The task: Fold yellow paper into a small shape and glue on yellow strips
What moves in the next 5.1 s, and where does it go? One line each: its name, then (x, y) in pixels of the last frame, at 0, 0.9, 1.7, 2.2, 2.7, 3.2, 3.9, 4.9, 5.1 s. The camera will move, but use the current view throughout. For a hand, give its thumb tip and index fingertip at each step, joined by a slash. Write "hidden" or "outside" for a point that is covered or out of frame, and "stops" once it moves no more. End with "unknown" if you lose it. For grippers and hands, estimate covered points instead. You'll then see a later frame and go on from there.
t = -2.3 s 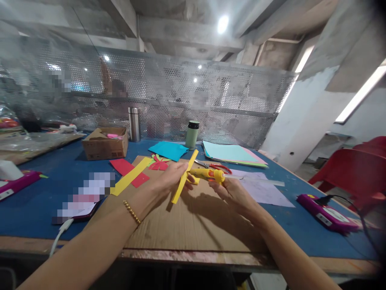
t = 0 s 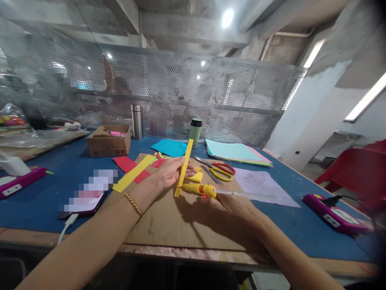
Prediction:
narrow yellow paper strip: (184, 168) (183, 166) (182, 167) (185, 171) (194, 175) (195, 179) (193, 181) (191, 184) (191, 187)
yellow hot glue gun: (203, 190) (201, 194) (238, 169) (257, 187) (271, 192) stops
left hand: (188, 160)/(190, 162) (185, 158)/(188, 160) (186, 160)/(187, 160) (192, 165)/(193, 164) (205, 171)/(207, 171) (203, 166)/(203, 174) (204, 170)/(204, 177) (200, 176)/(198, 180) (200, 180)/(200, 182)
right hand: (205, 197)/(204, 200) (203, 201)/(197, 199) (236, 178)/(238, 180) (255, 183)/(256, 181) (201, 168)/(200, 174) (202, 169)/(205, 173) (206, 167)/(210, 172) (209, 167)/(211, 173) (209, 168)/(212, 175)

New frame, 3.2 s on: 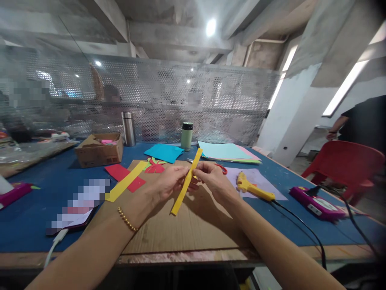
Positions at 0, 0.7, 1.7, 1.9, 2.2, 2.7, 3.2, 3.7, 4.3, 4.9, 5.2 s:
narrow yellow paper strip: (187, 181) (186, 184) (184, 186) (184, 190) (177, 193) (178, 195) (187, 190) (197, 179) (212, 169) (178, 201) (177, 205)
left hand: (194, 168)/(195, 176) (195, 172)/(196, 179) (192, 178)/(191, 182) (192, 182)/(192, 184) (196, 179)/(194, 184) (197, 181)/(193, 186) (201, 182)/(197, 188) (201, 186)/(197, 191) (198, 186)/(197, 194) (198, 183)/(196, 190) (197, 183)/(195, 189)
right hand: (193, 171)/(196, 175) (197, 169)/(202, 173) (200, 168)/(202, 174) (201, 169)/(203, 176) (197, 172)/(200, 179) (196, 168)/(199, 177) (203, 163)/(209, 173) (212, 158)/(218, 168) (230, 151)/(234, 158) (205, 160)/(206, 171) unknown

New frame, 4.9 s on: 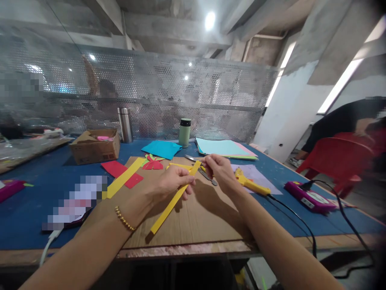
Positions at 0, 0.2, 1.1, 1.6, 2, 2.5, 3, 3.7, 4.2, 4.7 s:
narrow yellow paper strip: (177, 197) (176, 201) (214, 158) (222, 194) (200, 203) (181, 186) (208, 196) (216, 214) (217, 215) (217, 218)
left hand: (196, 178)/(194, 185) (196, 179)/(193, 184) (170, 154)/(171, 160) (174, 171)/(175, 164) (198, 169)/(197, 174) (184, 163)/(183, 164) (194, 178)/(189, 174) (195, 174)/(192, 168) (195, 172)/(196, 179) (194, 191)/(192, 198)

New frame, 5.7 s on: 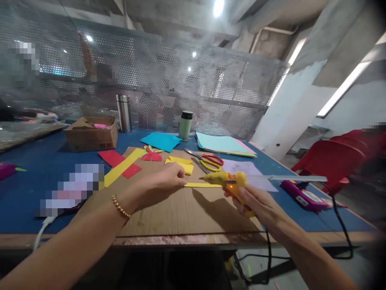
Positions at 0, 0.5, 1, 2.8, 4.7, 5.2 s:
narrow yellow paper strip: (212, 194) (211, 186) (208, 185) (191, 184) (193, 183) (186, 182)
yellow hot glue gun: (229, 182) (214, 184) (213, 182) (247, 178) (254, 172) (209, 176)
right hand: (236, 186)/(231, 200) (217, 187)/(215, 201) (216, 186)/(215, 199) (250, 181)/(242, 192) (257, 174)/(250, 189) (212, 180)/(208, 193)

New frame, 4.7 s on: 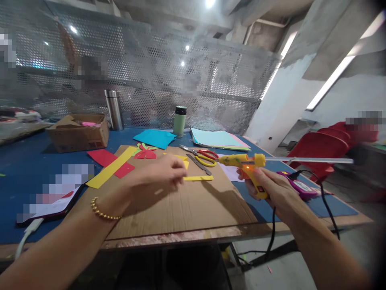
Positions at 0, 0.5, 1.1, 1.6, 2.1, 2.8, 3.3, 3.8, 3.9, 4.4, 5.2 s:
narrow yellow paper strip: (188, 179) (181, 178) (177, 178) (175, 179) (176, 178) (175, 179) (176, 178) (180, 177) (181, 177) (182, 175) (172, 179)
yellow hot glue gun: (249, 165) (204, 171) (171, 171) (172, 171) (173, 171) (174, 170) (174, 172) (191, 167) (207, 163) (245, 175) (253, 179)
folded yellow paper shape: (183, 164) (183, 164) (183, 164) (183, 164) (183, 164) (183, 164) (183, 164) (183, 164) (183, 164) (183, 164) (173, 163)
left hand: (183, 179)/(182, 183) (152, 181)/(153, 179) (149, 178)/(152, 176) (148, 178)/(151, 177) (148, 177)/(149, 176) (149, 178)/(149, 176) (149, 178)/(149, 177) (148, 178)/(150, 176) (148, 178)/(149, 177) (150, 179)/(150, 178) (174, 165)/(169, 164)
right hand: (252, 168)/(245, 182) (207, 175)/(204, 189) (177, 176)/(178, 185) (177, 176)/(178, 186) unknown

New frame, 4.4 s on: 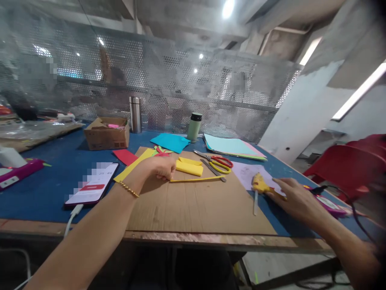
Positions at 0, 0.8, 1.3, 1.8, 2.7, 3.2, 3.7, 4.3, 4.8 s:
narrow yellow paper strip: (198, 180) (188, 182) (225, 163) (225, 165) (218, 180) (220, 169) (212, 174) (206, 175) (205, 179)
yellow hot glue gun: (262, 185) (271, 191) stops
folded yellow paper shape: (189, 168) (188, 166) (199, 166) (187, 168) (193, 171) (188, 166) (187, 167) (186, 171) (188, 178)
left hand: (167, 180)/(168, 179) (189, 169)/(184, 168) (201, 175)/(205, 162) (189, 177)/(190, 164) (194, 177)/(199, 165) (190, 173)/(191, 162) (187, 173)/(191, 162) (184, 177)/(190, 168) (185, 181)/(191, 177)
right hand: (265, 189)/(266, 184) (198, 177)/(193, 181) (220, 159)/(221, 162) (221, 163)/(222, 165) (204, 168)/(208, 177) (213, 161)/(212, 173) (210, 170)/(210, 178) (211, 176)/(209, 179) (209, 180)/(209, 184)

